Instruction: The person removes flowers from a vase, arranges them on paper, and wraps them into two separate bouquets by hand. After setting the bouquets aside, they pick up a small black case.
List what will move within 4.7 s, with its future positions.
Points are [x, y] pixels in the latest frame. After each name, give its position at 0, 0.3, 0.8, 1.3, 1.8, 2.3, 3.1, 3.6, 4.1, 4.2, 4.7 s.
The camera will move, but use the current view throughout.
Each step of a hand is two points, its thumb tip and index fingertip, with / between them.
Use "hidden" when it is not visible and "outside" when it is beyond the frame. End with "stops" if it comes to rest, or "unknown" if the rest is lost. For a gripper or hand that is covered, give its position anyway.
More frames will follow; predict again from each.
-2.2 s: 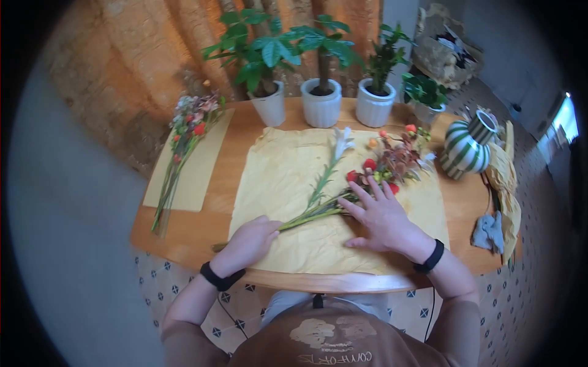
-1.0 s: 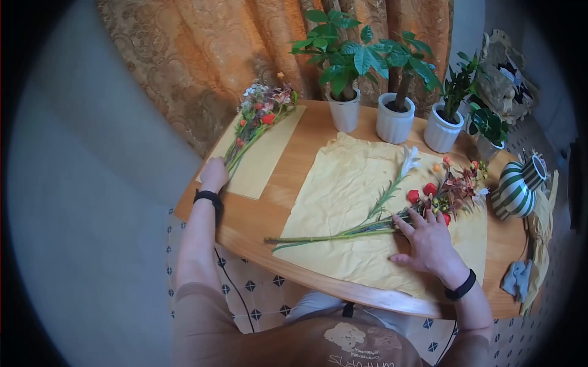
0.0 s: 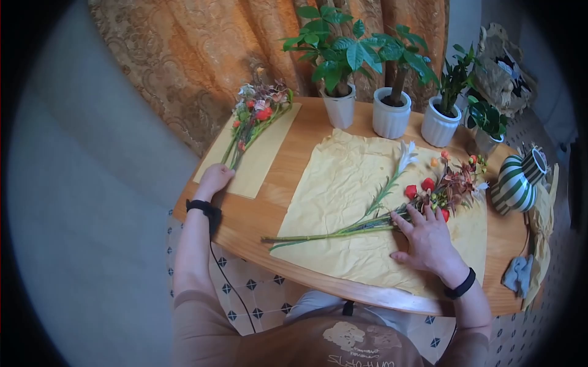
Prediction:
orange-red flower branch: [246, 135] [245, 134] [246, 133] [247, 133] [235, 118] [217, 107] [413, 105] [427, 200] [414, 210] [410, 208] [404, 212]
left hand: [231, 172]/[228, 173] [219, 163]/[215, 166] [222, 151]/[215, 151] [235, 160]/[228, 158] [216, 139]/[212, 140] [203, 123]/[201, 123] [331, 148]/[342, 138] [375, 217]/[379, 214] [370, 225]/[373, 223] [370, 225]/[373, 223] [367, 227]/[368, 224]

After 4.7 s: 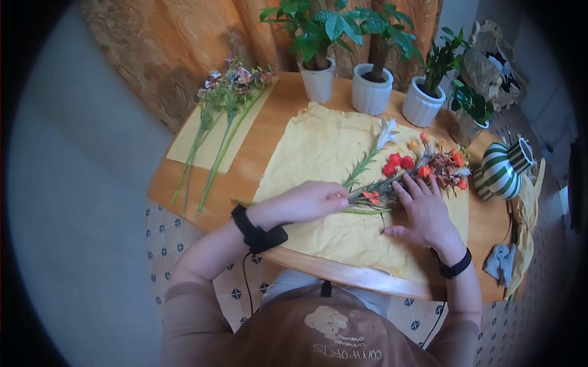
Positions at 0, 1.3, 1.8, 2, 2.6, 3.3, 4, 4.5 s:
blue flower stem with green leaves: hidden [221, 120] [221, 120] [221, 120] [221, 120] [221, 120] [207, 121] [205, 103]
left hand: [342, 202]/[344, 200] [277, 162]/[306, 165] [295, 162]/[310, 167] [306, 168]/[317, 174] [311, 172]/[318, 176] [314, 176]/[319, 177] [215, 153]/[212, 158] [181, 129]/[179, 130]

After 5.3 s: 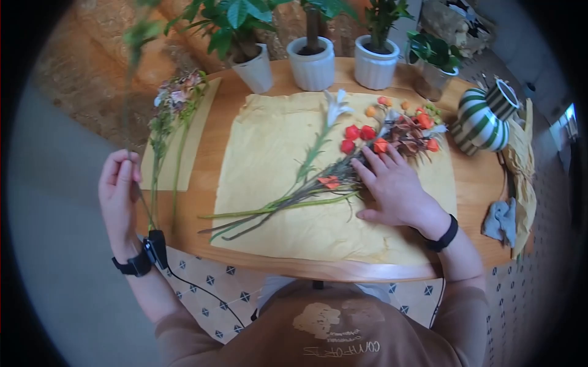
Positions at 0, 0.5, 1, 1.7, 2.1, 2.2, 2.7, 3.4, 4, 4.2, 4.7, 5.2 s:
blue flower stem with green leaves: [131, 69] [349, 148] [338, 166] [321, 179] stops
pink lily stem: [184, 133] [184, 133] [184, 133] [184, 133] [184, 133] [184, 133] [184, 133] [184, 121] [93, 91] [162, 65] [355, 153] [344, 162]
left hand: [126, 161]/[134, 155] [284, 199]/[284, 197] [286, 206]/[283, 203] [261, 193]/[272, 185] [226, 174]/[261, 176] [228, 174]/[262, 177] [176, 185]/[194, 178] [178, 153]/[174, 152] [113, 145]/[118, 136] [156, 154]/[163, 137] [283, 205]/[280, 200] [284, 204]/[286, 199]

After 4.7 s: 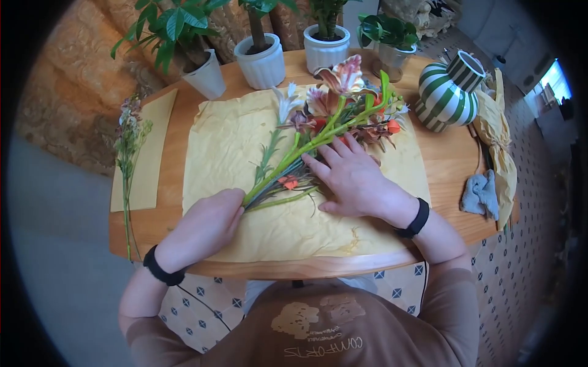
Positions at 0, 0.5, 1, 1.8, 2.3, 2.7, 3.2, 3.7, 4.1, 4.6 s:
pink lily stem: [308, 147] [300, 157] [296, 166] [291, 166] stops
white daisy spray with green foliage: [125, 158] [125, 158] [125, 158] [125, 158] [125, 158] [125, 158] [125, 158] [125, 158] [116, 157] [105, 158]
left hand: [240, 211]/[237, 206] [244, 209]/[246, 203] [241, 210]/[248, 201] [242, 199]/[248, 182] [195, 169]/[229, 165] [209, 169]/[234, 170] [208, 179]/[227, 174] [130, 210]/[122, 211] [114, 213]/[114, 215] [73, 213]/[74, 211]
right hand: [325, 202]/[309, 154] [315, 206]/[299, 160] [313, 212]/[298, 158] [316, 205]/[297, 155] [318, 207]/[294, 156] stops

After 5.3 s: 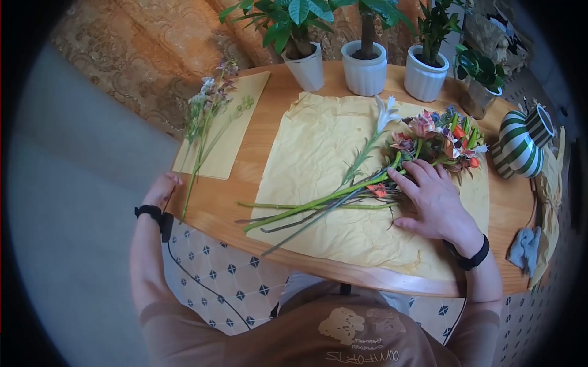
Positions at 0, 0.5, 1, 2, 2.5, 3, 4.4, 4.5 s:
white daisy spray with green foliage: [194, 127] [178, 100] [164, 88] [396, 104] [384, 145] [376, 153] [383, 157] [383, 157]
left hand: [175, 180]/[179, 185] [128, 141]/[128, 141] [127, 139]/[126, 141] [304, 173]/[303, 169] [322, 202]/[319, 196] [318, 205]/[322, 200] [290, 159]/[309, 161] [282, 162]/[302, 162]

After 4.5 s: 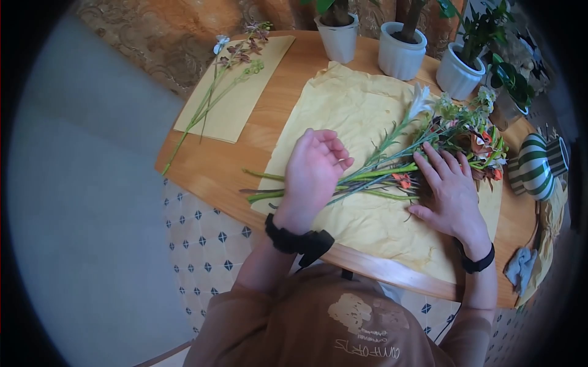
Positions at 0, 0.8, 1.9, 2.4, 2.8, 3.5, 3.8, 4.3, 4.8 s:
brown orchid stem with green buds: [218, 89] [220, 88] outside [430, 132] [411, 141] stops
thin stem with small white flower: [212, 87] [212, 87] [212, 87] [212, 87] [212, 87] [212, 87] [212, 87] [216, 78] [174, 46]
left hand: [308, 132]/[331, 136] [197, 117]/[197, 113] [180, 107]/[189, 79] [345, 180]/[360, 159] [347, 186]/[358, 166] [343, 186]/[352, 173] [307, 137]/[310, 116] [214, 105]/[206, 106] [175, 86]/[173, 89]

